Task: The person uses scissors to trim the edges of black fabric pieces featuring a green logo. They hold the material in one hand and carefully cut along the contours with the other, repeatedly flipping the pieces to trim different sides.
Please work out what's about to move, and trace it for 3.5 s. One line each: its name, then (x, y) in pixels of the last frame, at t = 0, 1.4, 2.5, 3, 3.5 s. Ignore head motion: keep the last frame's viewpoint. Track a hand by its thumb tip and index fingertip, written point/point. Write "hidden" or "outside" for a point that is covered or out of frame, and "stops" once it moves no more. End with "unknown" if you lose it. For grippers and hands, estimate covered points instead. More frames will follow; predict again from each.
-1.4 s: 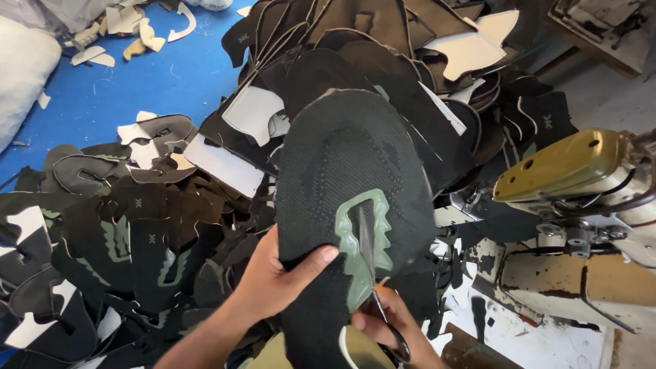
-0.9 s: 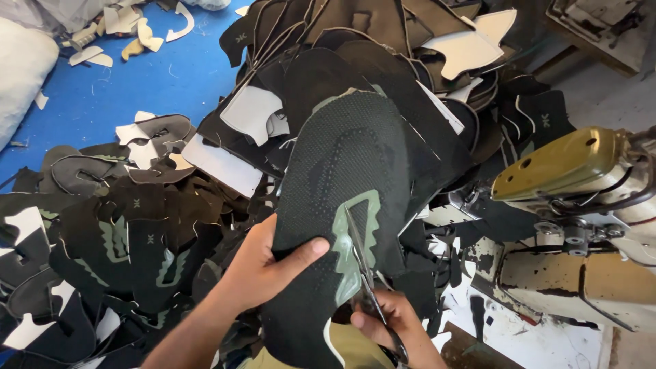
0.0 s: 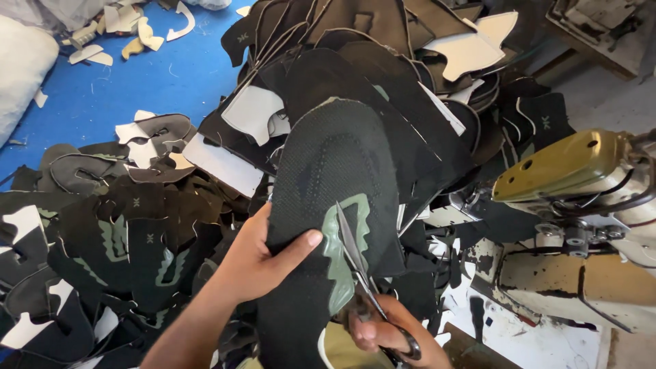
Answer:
metal scissors: (366, 284) (371, 261) (368, 275) (379, 233) (378, 247)
black fabric shoe upper with green trim: (330, 231) (353, 226) (353, 238) (384, 216) (388, 236)
left hand: (316, 238)/(316, 210) (327, 241)/(326, 213) (324, 234)/(322, 207) (331, 226)/(334, 185) (323, 244)/(331, 210)
right hand: (361, 322)/(360, 329) (361, 313)/(346, 286) (359, 306)/(349, 286) (389, 274)/(383, 241) (399, 292)/(386, 248)

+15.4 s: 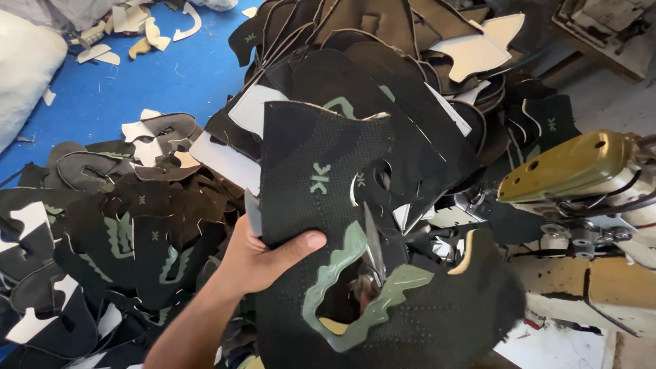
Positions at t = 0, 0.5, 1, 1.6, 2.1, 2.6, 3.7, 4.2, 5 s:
metal scissors: hidden hidden hidden hidden (349, 288) (362, 283) (386, 324) (379, 295) (371, 261)
black fabric shoe upper with green trim: (343, 266) (347, 266) (348, 257) (205, 249) (140, 247) stops
black fabric shoe upper with green trim: (340, 100) (340, 100) (340, 100) (340, 100) (340, 100) (373, 135) (371, 167) (356, 168) (364, 188)
left hand: (317, 239)/(319, 219) (319, 235)/(321, 220) (323, 236)/(321, 223) (131, 251)/(123, 219) (163, 210)/(122, 205) (337, 163)/(287, 116) (333, 237)/(330, 212) (340, 241)/(337, 227) (336, 243)/(335, 221)

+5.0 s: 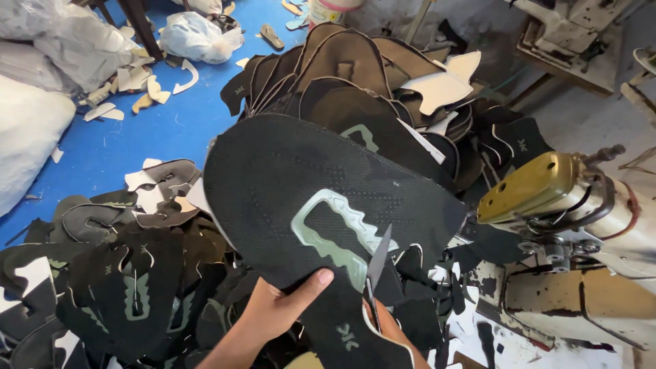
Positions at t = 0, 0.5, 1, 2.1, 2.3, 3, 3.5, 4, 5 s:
metal scissors: (370, 291) (365, 296) (363, 295) (360, 311) (357, 306) (357, 311) (361, 311) (371, 305) (362, 292)
black fabric shoe upper with green trim: (326, 225) (335, 228) (320, 233) (318, 247) (315, 247) (314, 263) (328, 263) (330, 250) (315, 261)
left hand: (323, 275)/(322, 254) (315, 270)/(316, 249) (310, 269)/(308, 242) (309, 257)/(311, 233) (310, 259)/(312, 236) (316, 270)/(319, 238) (323, 280)/(329, 260) (328, 278)/(328, 267) (327, 272)/(327, 249)
right hand: (361, 314)/(353, 300) (362, 299)/(355, 304) (353, 305)/(347, 299) (358, 357)/(345, 340) (350, 355)/(343, 334) (352, 358)/(352, 342) (351, 348)/(349, 331) (354, 339)/(347, 330) (346, 336)/(336, 310)

